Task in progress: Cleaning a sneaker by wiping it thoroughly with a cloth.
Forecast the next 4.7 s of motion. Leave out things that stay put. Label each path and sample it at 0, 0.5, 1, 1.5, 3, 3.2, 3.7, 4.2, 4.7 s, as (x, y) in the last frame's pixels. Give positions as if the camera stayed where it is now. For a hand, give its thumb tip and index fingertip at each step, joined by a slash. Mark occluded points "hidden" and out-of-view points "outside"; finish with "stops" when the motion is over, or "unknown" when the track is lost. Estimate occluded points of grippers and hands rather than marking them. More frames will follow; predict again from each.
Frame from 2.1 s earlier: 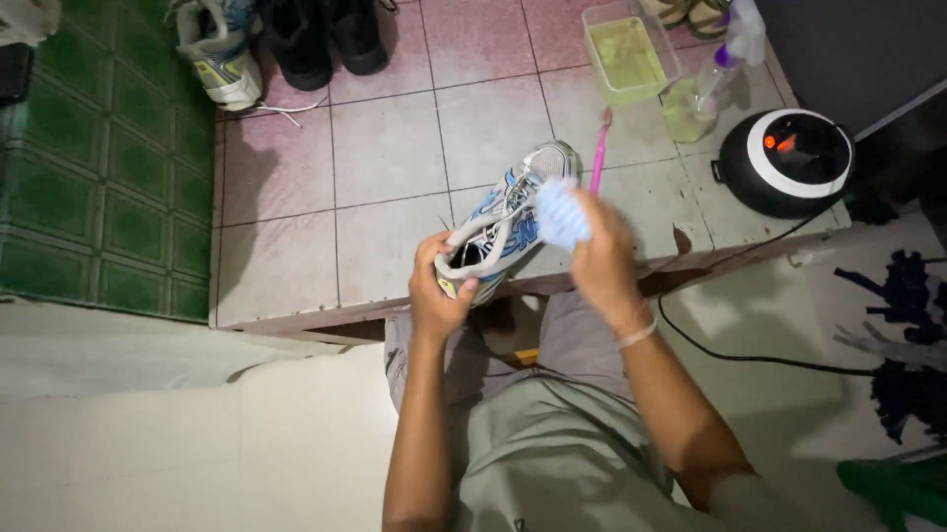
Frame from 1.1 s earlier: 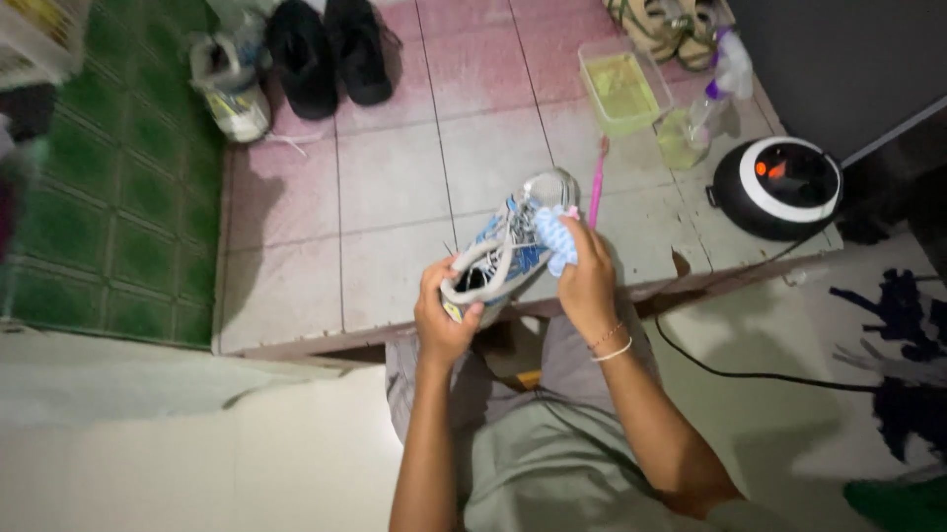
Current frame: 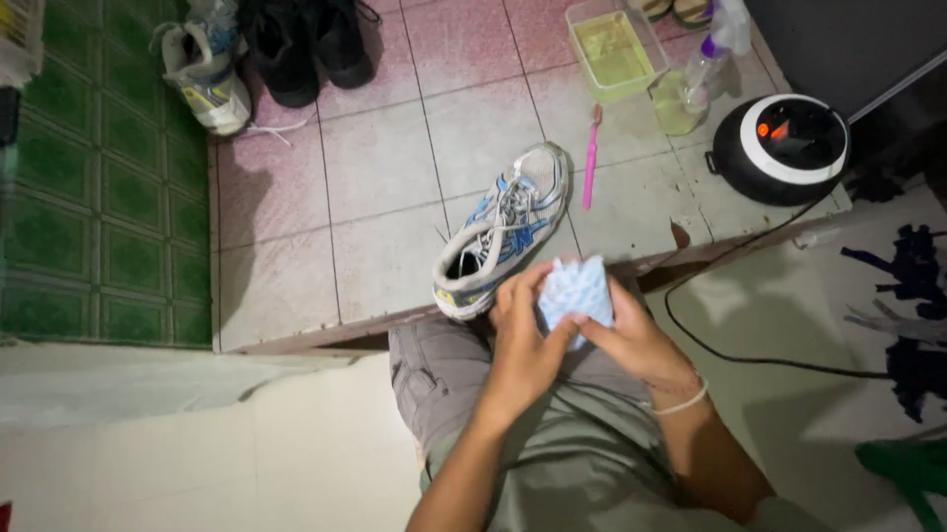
white and blue sneaker: (503, 232) (503, 232) (506, 232) (504, 224) (504, 226) (476, 226) (479, 227) (475, 235) (482, 235)
light blue patterned cloth: (574, 296) (581, 287) (552, 177) (515, 249) (550, 255) (548, 248) stops
left hand: (582, 324)/(548, 272) (574, 314)/(534, 250) (491, 289)/(457, 267) (476, 271)/(442, 265) (481, 238)/(480, 241) (474, 251)/(475, 260) (460, 252)/(466, 261) (462, 245)/(460, 220) (464, 237)/(464, 212)
right hand: (567, 325)/(579, 258) (585, 288)/(572, 262) (575, 201)/(568, 159) (536, 269)/(523, 235) (561, 264)/(569, 227) (559, 262)/(567, 225) stops

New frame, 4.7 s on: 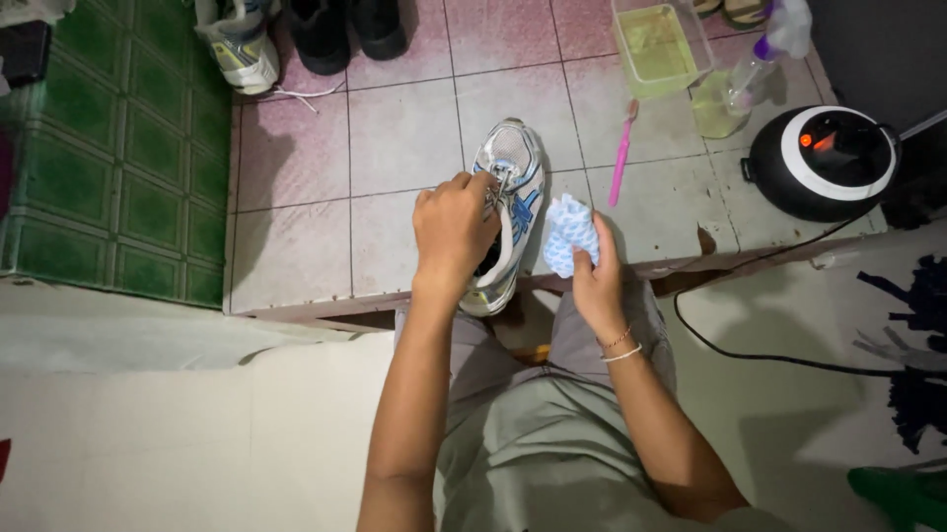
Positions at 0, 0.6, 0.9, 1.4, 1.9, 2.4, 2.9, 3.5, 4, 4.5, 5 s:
light blue patterned cloth: (570, 235) (569, 237) (569, 236) (596, 184) (528, 194) (583, 187) (526, 230) (586, 161) (537, 250) (576, 153) (522, 255)
left hand: (486, 216)/(489, 190) (496, 227)/(488, 205) (509, 260)/(470, 211) (477, 263)/(444, 224) (458, 262)/(434, 217) (479, 274)/(449, 224) (476, 271)/(449, 221) (480, 277)/(452, 225) stops
right hand: (578, 246)/(595, 210) (577, 249)/(593, 211) (578, 249)/(593, 212) (608, 203)/(620, 161) (549, 219)/(535, 184) (598, 201)/(596, 155) (540, 257)/(528, 215) (591, 188)/(598, 152) (548, 265)/(546, 231) (583, 192)/(594, 148) (540, 264)/(528, 230)

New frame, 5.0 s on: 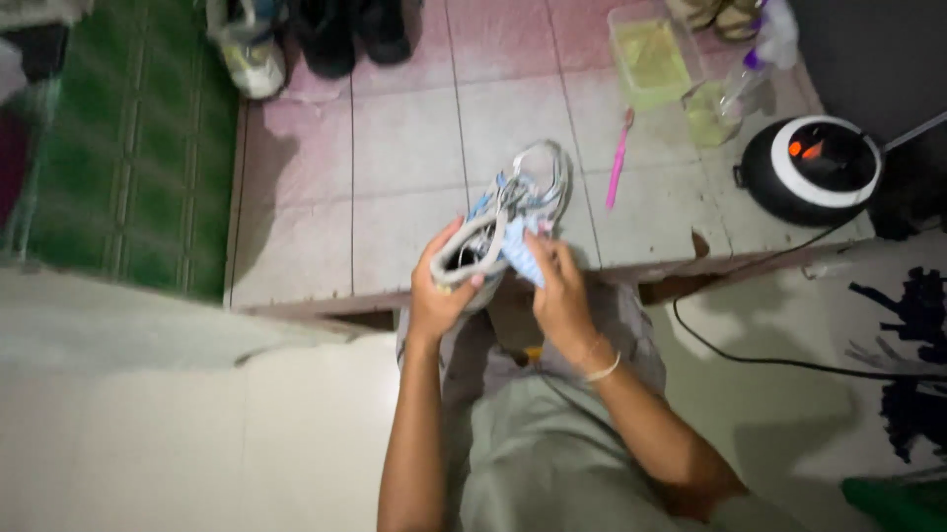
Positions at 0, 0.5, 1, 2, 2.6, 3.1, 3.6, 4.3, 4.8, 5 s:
light blue patterned cloth: (522, 250) (585, 157) (514, 238) (505, 241) (558, 253) (564, 268) (574, 311) (555, 341) stops
left hand: (488, 271)/(458, 217) (469, 264)/(445, 215) (464, 255)/(443, 210) (449, 257)/(433, 214) (494, 294)/(479, 280) (578, 289)/(564, 259) (566, 327)/(548, 259) (524, 299)/(546, 306) (547, 297)/(534, 277) (535, 304)/(535, 296)
right hand: (540, 259)/(529, 225) (602, 184)/(592, 139) (537, 259)/(517, 226) (528, 250)/(500, 217) (572, 246)/(584, 213) (577, 272)/(585, 241) (571, 316)/(555, 266) (561, 340)/(561, 287) (566, 351)/(552, 302) (561, 341)/(553, 303)

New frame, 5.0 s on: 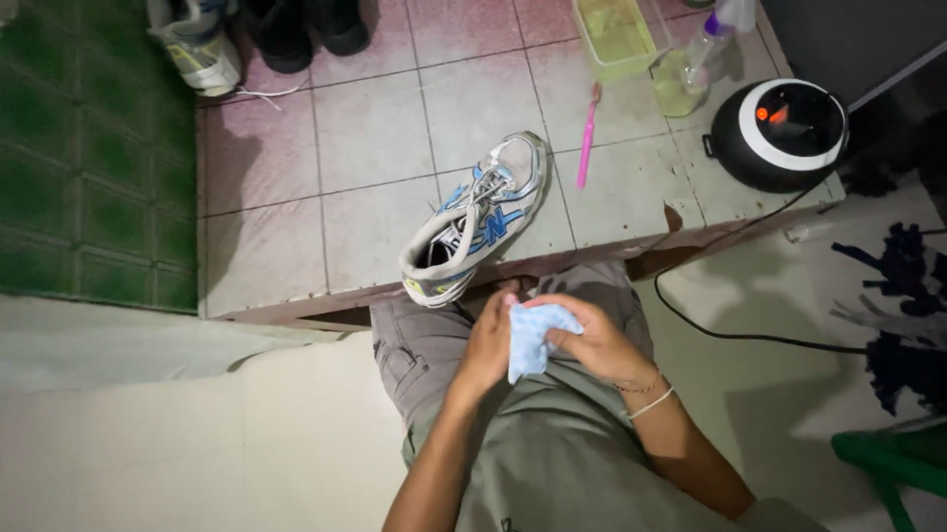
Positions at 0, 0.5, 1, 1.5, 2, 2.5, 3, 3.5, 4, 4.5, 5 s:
white and blue sneaker: (475, 220) (475, 220) (469, 210) (478, 200) (474, 194) (475, 202) (480, 203) (480, 209) (483, 208) (483, 202) (476, 203)
light blue patterned cloth: (537, 337) (536, 156) (535, 198) (496, 230) (438, 230) (439, 239) (446, 257) (544, 159) (529, 191) (528, 198) (524, 182)
left hand: (509, 296)/(512, 287) (462, 284)/(389, 251) (443, 250)/(408, 230) (449, 239)/(416, 219) (417, 226)/(401, 213) (433, 244)/(404, 215) (436, 251)/(409, 218) (445, 240)/(411, 213) (452, 248)/(420, 217) (452, 247)/(416, 216) (439, 239)/(406, 216)
right hand: (537, 330)/(529, 293) (554, 174)/(546, 148) (562, 221)/(546, 189) (517, 251)/(484, 223) (466, 255)/(426, 239) (473, 244)/(436, 252) (473, 251)/(431, 252) (574, 184)/(550, 159) (547, 218)/(519, 198) (548, 222)/(520, 204) (544, 197)/(520, 180)

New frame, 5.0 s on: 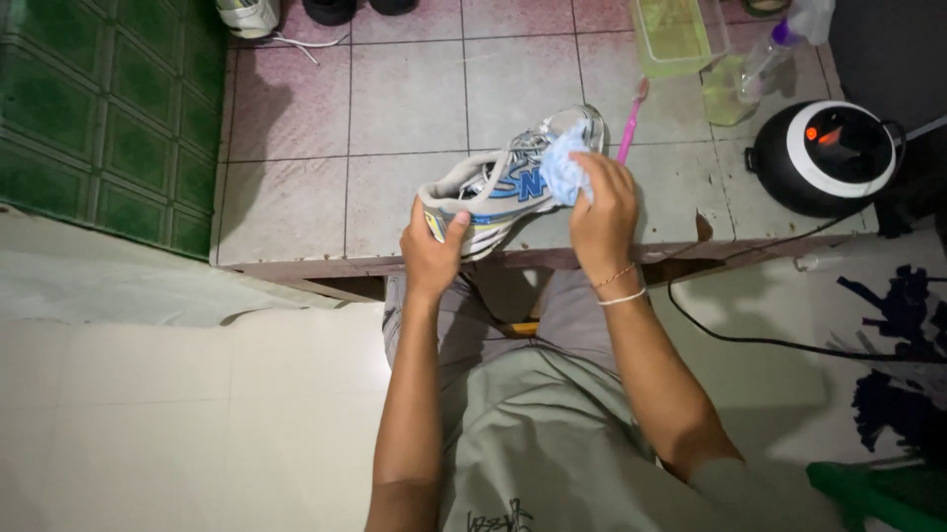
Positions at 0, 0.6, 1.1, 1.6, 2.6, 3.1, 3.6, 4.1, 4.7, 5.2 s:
light blue patterned cloth: (565, 166) (602, 153) (566, 192) (543, 218) (533, 203) (539, 174) (518, 205) (550, 212) stops
left hand: (469, 214)/(436, 186) (481, 225)/(448, 188) (486, 231)/(454, 187) (486, 233)/(457, 189) (471, 218)/(438, 178) (458, 204)/(429, 172) (465, 208)/(437, 173) (465, 208)/(438, 174) (484, 232)/(448, 191) (487, 238)/(447, 199)
right hand: (584, 184)/(562, 164) (605, 184)/(603, 146) (588, 207)/(578, 178) (557, 236)/(540, 209) (561, 222)/(542, 196) (561, 211)/(534, 187) (525, 231)/(500, 219) (571, 233)/(552, 213) (567, 235)/(545, 203) (563, 231)/(553, 181)

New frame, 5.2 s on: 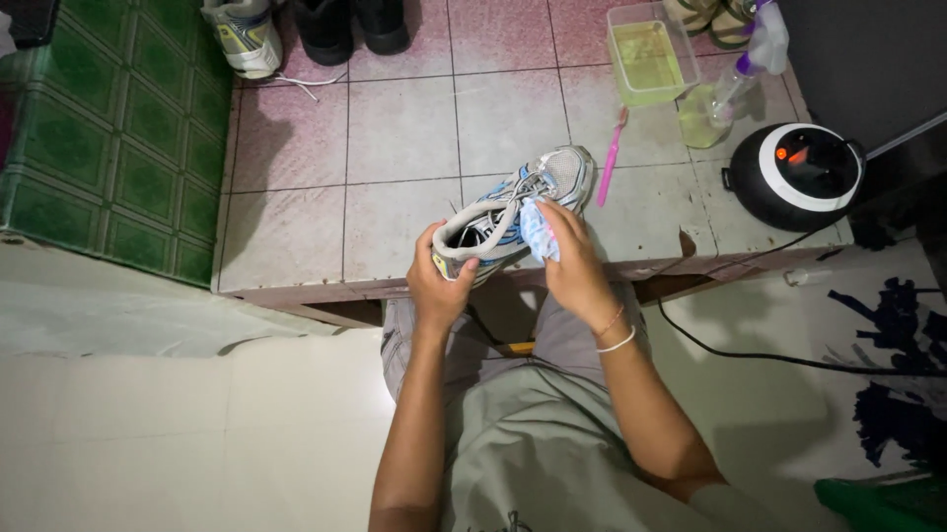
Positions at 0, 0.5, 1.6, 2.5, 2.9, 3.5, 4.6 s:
light blue patterned cloth: (537, 231) (598, 190) (564, 258) (563, 263) (562, 257) (563, 271) (580, 171)
left hand: (481, 260)/(442, 224) (481, 263)/(443, 227) (564, 274)/(551, 248) (553, 256)/(577, 261) (565, 255)/(564, 281) (564, 254)/(525, 241) (471, 254)/(441, 221)
right hand: (553, 252)/(541, 205) (604, 220)/(596, 181) (569, 253)/(582, 216) (577, 278)/(606, 243) (592, 277)/(607, 250) (546, 293)/(545, 231) (575, 194)/(584, 166)

